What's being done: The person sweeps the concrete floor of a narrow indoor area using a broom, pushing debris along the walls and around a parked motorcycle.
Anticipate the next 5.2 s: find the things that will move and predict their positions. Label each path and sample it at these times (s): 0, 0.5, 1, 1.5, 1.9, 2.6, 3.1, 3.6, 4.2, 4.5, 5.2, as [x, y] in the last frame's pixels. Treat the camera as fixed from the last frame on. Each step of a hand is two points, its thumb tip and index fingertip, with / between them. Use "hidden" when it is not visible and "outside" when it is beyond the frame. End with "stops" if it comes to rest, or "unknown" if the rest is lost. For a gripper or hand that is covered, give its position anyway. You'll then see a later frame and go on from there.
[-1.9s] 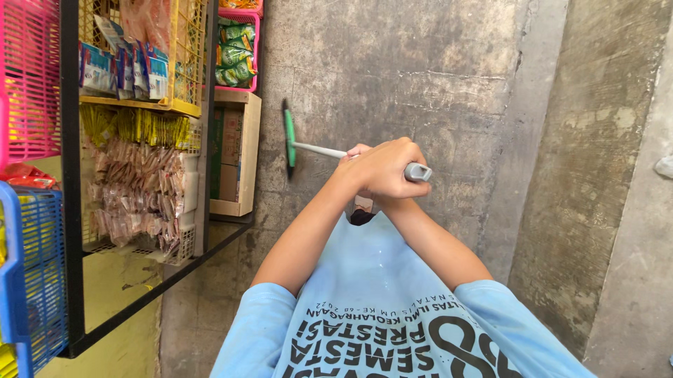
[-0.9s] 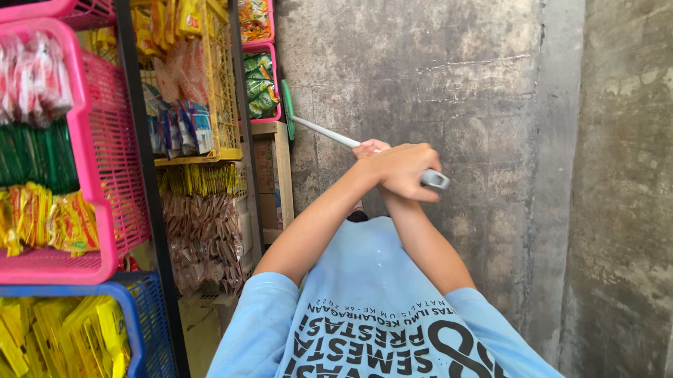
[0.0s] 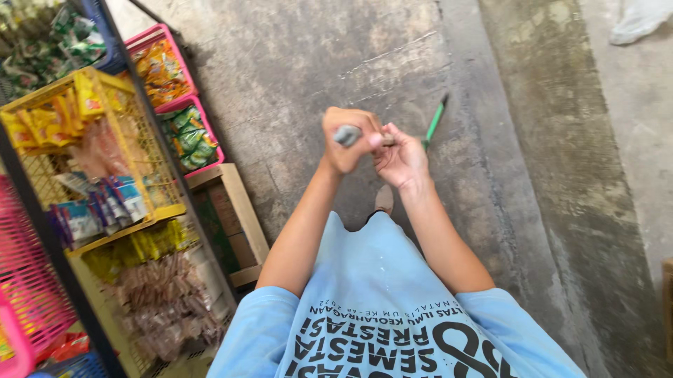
green broom with black bristles and grey handle: [427, 139] [458, 126] [450, 41] [499, 112] [470, 14] [611, 77] outside [606, 54] outside outside outside
left hand: [380, 136]/[370, 144] [468, 133]/[454, 139] [485, 120]/[475, 120] [495, 94]/[483, 101] [518, 94]/[510, 95] [632, 59]/[615, 67] [652, 58]/[640, 59] outside outside outside outside
right hand: [392, 125]/[386, 129] [412, 132]/[414, 134] [439, 77]/[444, 93] [456, 105]/[455, 112] [457, 61]/[462, 70] [547, 78]/[531, 74] [540, 25]/[548, 39] [537, 43]/[527, 38] outside outside outside

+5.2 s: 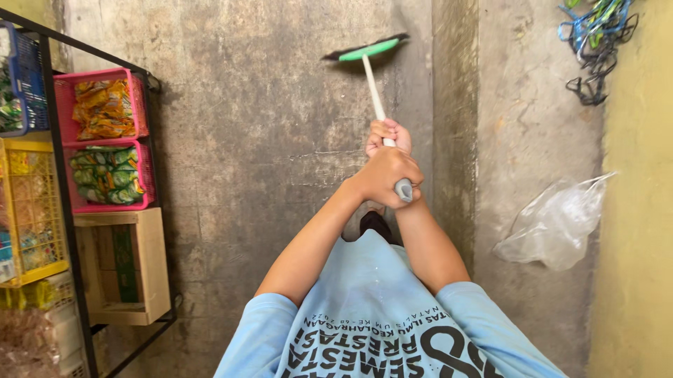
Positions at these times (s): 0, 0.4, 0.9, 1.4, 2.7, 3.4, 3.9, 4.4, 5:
green broom with black bristles and grey handle: [370, 76] [429, 135] [367, 76] outside outside outside outside outside [215, 98]
left hand: [412, 194]/[400, 188] [416, 135]/[393, 134] [369, 96]/[355, 99] [360, 68]/[349, 65] outside outside outside outside [295, 5]/[290, 16]
right hand: [383, 120]/[389, 128] [382, 124]/[374, 125] [354, 95]/[357, 98] [343, 51]/[352, 60] outside outside outside [354, 1]/[360, 10] [268, 54]/[262, 76]

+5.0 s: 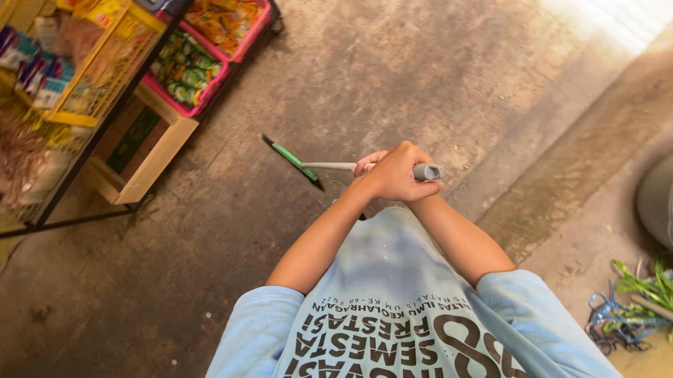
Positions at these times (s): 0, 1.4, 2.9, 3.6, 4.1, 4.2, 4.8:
green broom with black bristles and grey handle: [318, 165] [270, 73] outside outside outside outside outside
left hand: [434, 185]/[423, 182] [288, 77]/[271, 89] outside outside outside outside outside
right hand: [383, 160]/[364, 164] [295, 89]/[297, 93] outside outside outside outside outside

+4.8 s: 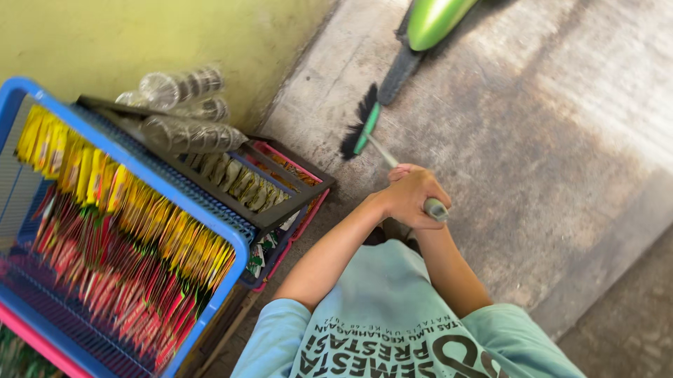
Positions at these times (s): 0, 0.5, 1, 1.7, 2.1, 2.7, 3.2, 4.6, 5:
green broom with black bristles and grey handle: [376, 145] [480, 161] [561, 186] [576, 156] outside [547, 373] outside outside [666, 343]
left hand: [437, 223]/[424, 211] [547, 270]/[514, 263] [614, 255]/[590, 249] outside/[654, 253] outside/[672, 290] outside outside outside outside
right hand: [405, 167]/[408, 176] [472, 185]/[479, 202] [540, 196]/[533, 195] [552, 184]/[544, 185] [615, 249]/[606, 252] [528, 317]/[529, 318] [656, 355]/[658, 328] [636, 302]/[638, 302] [602, 289]/[604, 289]

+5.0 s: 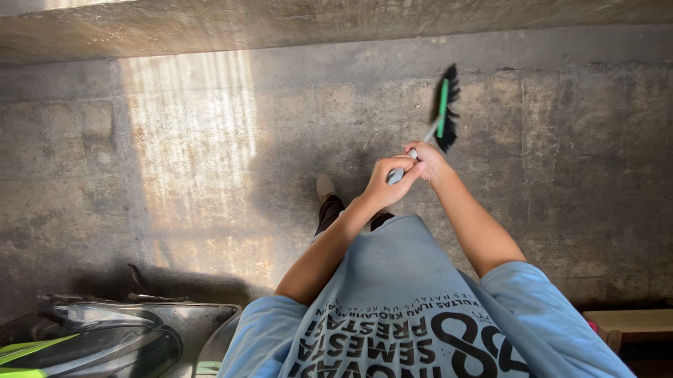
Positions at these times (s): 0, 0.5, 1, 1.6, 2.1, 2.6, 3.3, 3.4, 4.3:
green broom with black bristles and grey handle: [433, 129] [260, 91] [391, 85] [317, 39] [258, 53] [237, 76] [207, 104] [243, 120] [67, 105]
left hand: [418, 167]/[408, 177] [354, 126]/[336, 139] [349, 105]/[335, 115] [335, 77]/[328, 89] [286, 88]/[266, 101] [208, 110]/[205, 118] [191, 160]/[178, 169] [197, 155]/[189, 165] [34, 164]/[15, 175]
right hand: [404, 145]/[405, 148] [307, 128]/[300, 121] [365, 103]/[361, 105] [315, 80]/[317, 79] [277, 90]/[278, 92] [253, 104]/[250, 107] [245, 129]/[245, 137] [261, 131]/[261, 137] [107, 134]/[110, 144]

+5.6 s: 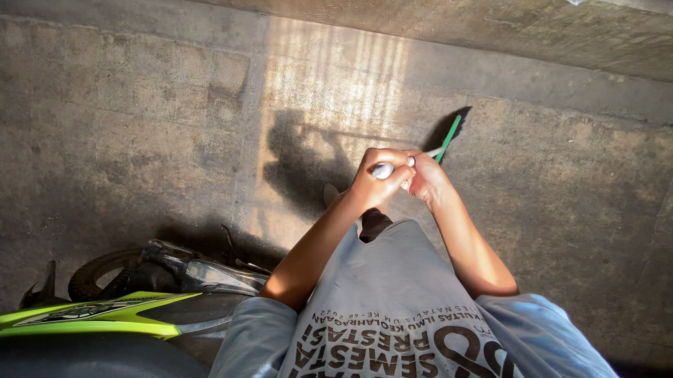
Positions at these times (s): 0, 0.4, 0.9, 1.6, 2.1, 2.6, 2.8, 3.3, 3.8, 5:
green broom with black bristles and grey handle: [436, 151] [313, 110] [241, 90] [299, 31] [270, 5] [348, 34] [268, 13] outside [199, 22] outside
left hand: [411, 170]/[407, 172] [319, 150]/[311, 156] [274, 150]/[261, 151] [301, 62]/[296, 70] [296, 57]/[276, 68] [290, 51]/[281, 64] [225, 22]/[225, 29] [164, 30]/[142, 42] [164, 44]/[153, 53] [138, 44]/[126, 49]
right hand: [403, 151]/[397, 153] [315, 129]/[313, 132] [286, 129]/[279, 121] [313, 73]/[312, 72] [297, 59]/[301, 65] [335, 76]/[332, 77] [268, 51]/[267, 51] [192, 31]/[195, 35] [227, 61]/[230, 61] [162, 47]/[168, 46]

